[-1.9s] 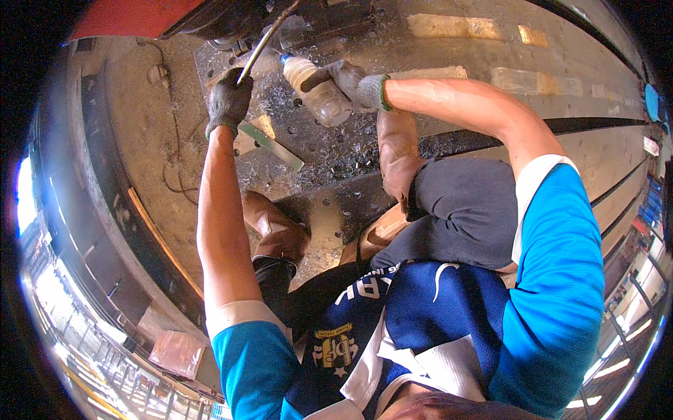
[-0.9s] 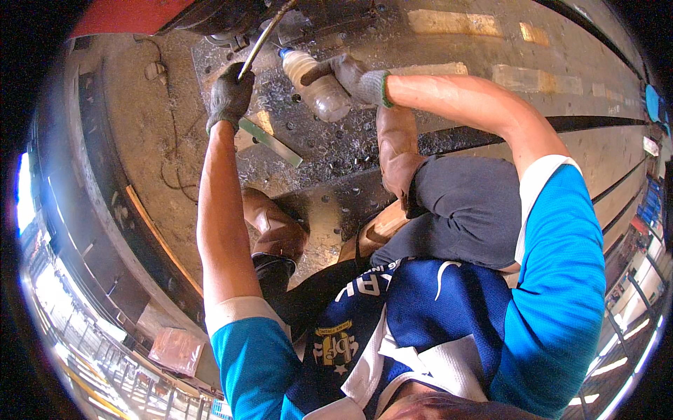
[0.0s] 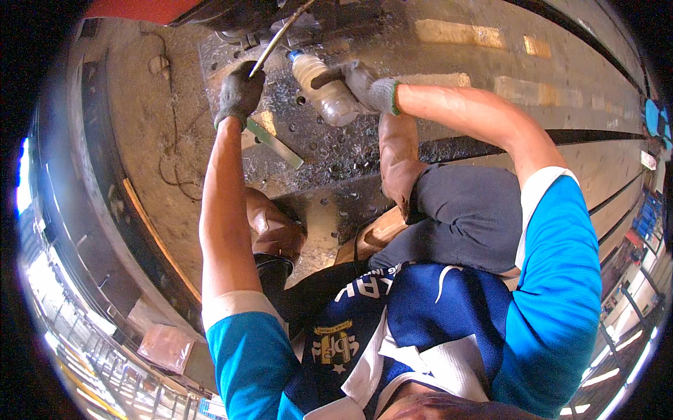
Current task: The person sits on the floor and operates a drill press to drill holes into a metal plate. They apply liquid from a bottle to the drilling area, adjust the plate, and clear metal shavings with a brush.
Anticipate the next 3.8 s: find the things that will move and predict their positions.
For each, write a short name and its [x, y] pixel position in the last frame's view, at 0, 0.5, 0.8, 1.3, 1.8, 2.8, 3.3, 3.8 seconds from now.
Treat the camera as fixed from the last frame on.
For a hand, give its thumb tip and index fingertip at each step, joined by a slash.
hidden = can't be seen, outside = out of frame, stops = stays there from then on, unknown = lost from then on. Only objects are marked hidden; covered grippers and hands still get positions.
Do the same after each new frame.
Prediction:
clear plastic bottle with blue cap: [324, 90] [324, 89] [319, 87] [331, 83] [340, 87] [325, 83] [325, 77] [325, 77]
flat green scraper strip: [274, 144] [274, 144] [274, 144] [259, 131] [255, 128] [238, 102] [279, 111] [210, 116]
spoked metal drill feed handle: [280, 34] [278, 36] [273, 43] [263, 48] stops
left hand: [261, 71]/[258, 67] [262, 71]/[259, 67] [263, 72]/[256, 65] [291, 150]/[255, 151] [277, 151]/[266, 153] [254, 129]/[246, 123] [260, 139]/[256, 141] [224, 126]/[224, 126]
right hand: [330, 71]/[313, 84] [329, 68]/[315, 83] [320, 78]/[315, 87] [346, 73]/[330, 85] [347, 76]/[338, 85] [356, 93]/[357, 95] [359, 87]/[360, 91] [353, 86]/[355, 90]

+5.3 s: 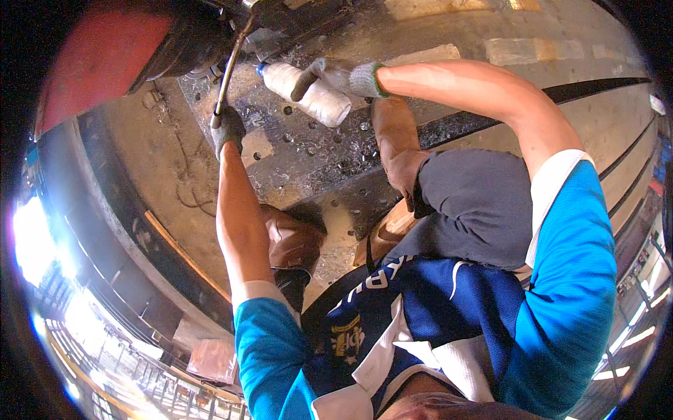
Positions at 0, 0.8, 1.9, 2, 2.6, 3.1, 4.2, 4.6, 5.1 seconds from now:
clear plastic bottle with blue cap: [304, 92] [298, 88] [298, 96] [302, 95] [298, 91] [300, 90] [304, 82] [312, 79] [302, 88]
spoked metal drill feed handle: [234, 55] [234, 55] [301, 0] [300, 1] outside outside outside stops
left hand: [233, 109]/[231, 112] [255, 146]/[212, 155] [248, 102]/[241, 88] [249, 103]/[242, 88] [246, 101]/[242, 82] [248, 100]/[247, 82] [252, 95]/[252, 79] stops
right hand: [320, 86]/[326, 93] [302, 85]/[305, 95] [296, 78]/[286, 96] [296, 77]/[287, 96] [300, 73]/[291, 91] [304, 73]/[290, 90] [310, 66]/[297, 83] [324, 56]/[311, 68] [296, 73]/[287, 88]

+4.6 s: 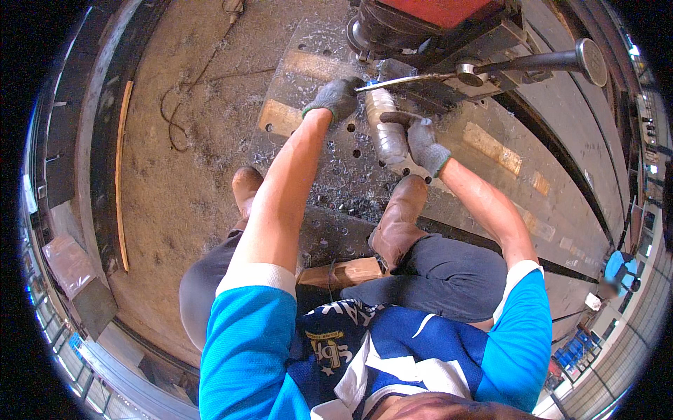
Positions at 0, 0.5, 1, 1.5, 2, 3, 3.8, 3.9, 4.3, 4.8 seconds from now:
clear plastic bottle with blue cap: [386, 125] [389, 126] [380, 124] [386, 124] [385, 123] [389, 123] [388, 124] [391, 125] [429, 156] [477, 188]
spoked metal drill feed handle: [440, 76] [443, 77] [434, 75] [439, 76] [438, 77] [439, 79] [436, 78] [434, 78] [404, 58] [438, 60]
left hand: [353, 94]/[361, 85] [355, 93]/[363, 86] [353, 97]/[358, 88] [359, 97]/[364, 88] [357, 96]/[363, 89] [359, 99]/[361, 94] [361, 100]/[362, 96] [359, 99]/[359, 98] [338, 91]/[327, 94] [309, 24]/[301, 18]
right hand: [409, 120]/[393, 118] [398, 114]/[382, 115] [400, 117]/[382, 117] [401, 110]/[381, 117] [402, 115]/[382, 117] [403, 113]/[385, 115] [405, 121]/[389, 122] [409, 126]/[393, 127] [464, 169]/[432, 164] [470, 207]/[476, 191]

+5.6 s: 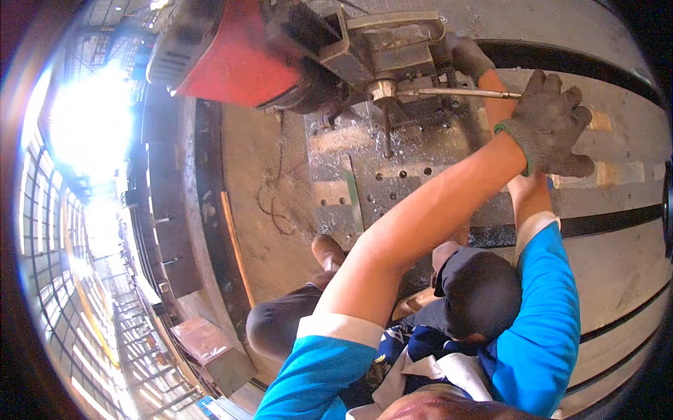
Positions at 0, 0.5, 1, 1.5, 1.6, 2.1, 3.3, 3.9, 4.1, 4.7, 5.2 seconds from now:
flat green scraper strip: [353, 193] [353, 193] [353, 193] [353, 193] [353, 193] [353, 193] [353, 193] [358, 192] [357, 193] [395, 168] [332, 178]
spoked metal drill feed handle: [405, 92] [403, 93] [405, 94] [404, 94] [406, 93] [405, 83] [378, 99] [373, 106] [375, 101] [375, 104] [380, 108]
left hand: [581, 167]/[575, 116] [579, 164]/[573, 115] [580, 163]/[574, 115] [589, 165]/[576, 111] [594, 161]/[580, 105] [478, 120]/[460, 95] [336, 211]/[323, 201] [332, 198]/[329, 190] [332, 198]/[328, 188] [378, 203]/[379, 195] [344, 205]/[342, 200]
right hand: [488, 111]/[480, 92] [465, 85]/[457, 70] [441, 62]/[434, 51] [467, 93]/[461, 81] [480, 107]/[475, 94] [527, 105]/[525, 92] [475, 118]/[473, 108] [479, 119]/[476, 110] [479, 120]/[476, 109] [478, 118]/[476, 107] [482, 117]/[486, 106]

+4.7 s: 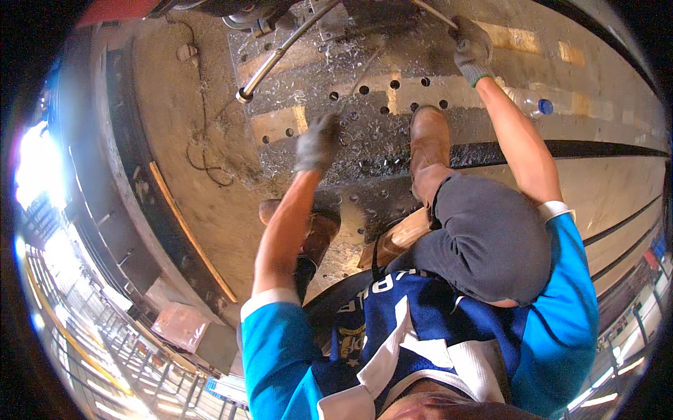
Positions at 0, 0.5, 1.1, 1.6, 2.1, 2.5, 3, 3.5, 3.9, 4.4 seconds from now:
flat green scraper strip: [355, 84] [272, 108] [237, 80] [217, 100] [199, 120] [397, 123] [301, 138] [285, 77] [289, 58] [332, 65]
spoked metal drill feed handle: [321, 14] [325, 19] outside outside outside outside outside [328, 3] outside outside
left hand: [334, 128]/[334, 118] [290, 137]/[286, 133] [272, 79]/[274, 85] [272, 55]/[272, 55] [238, 119]/[236, 119] [373, 158]/[373, 144] [310, 174]/[302, 170] [302, 88]/[303, 85] [320, 71]/[319, 70] [330, 98]/[327, 93]
right hand: [452, 30]/[450, 18] [455, 30]/[460, 19] [467, 25]/[466, 20] [473, 27]/[471, 20] [474, 28]/[473, 22] [455, 26]/[454, 11] [452, 24]/[450, 16] [452, 30]/[450, 17] [461, 30]/[457, 19] [448, 32]/[447, 17]

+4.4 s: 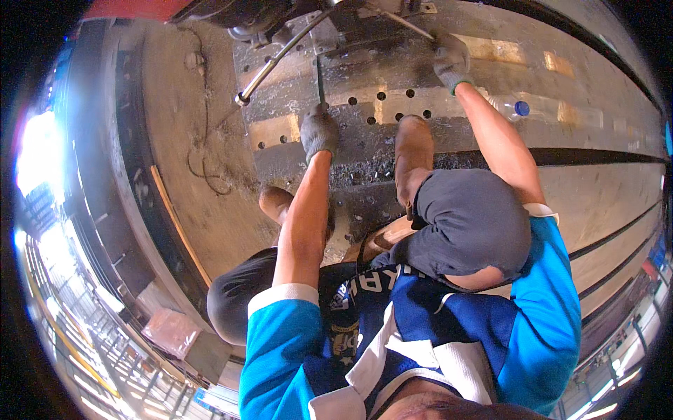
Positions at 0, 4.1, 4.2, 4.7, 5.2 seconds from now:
flat green scraper strip: [320, 80] [295, 139] stops
spoked metal drill feed handle: [329, 12] [312, 10] stops
right hand: [429, 47]/[427, 33] outside [170, 26]/[167, 20] [118, 78]/[109, 82] [105, 101]/[94, 88]

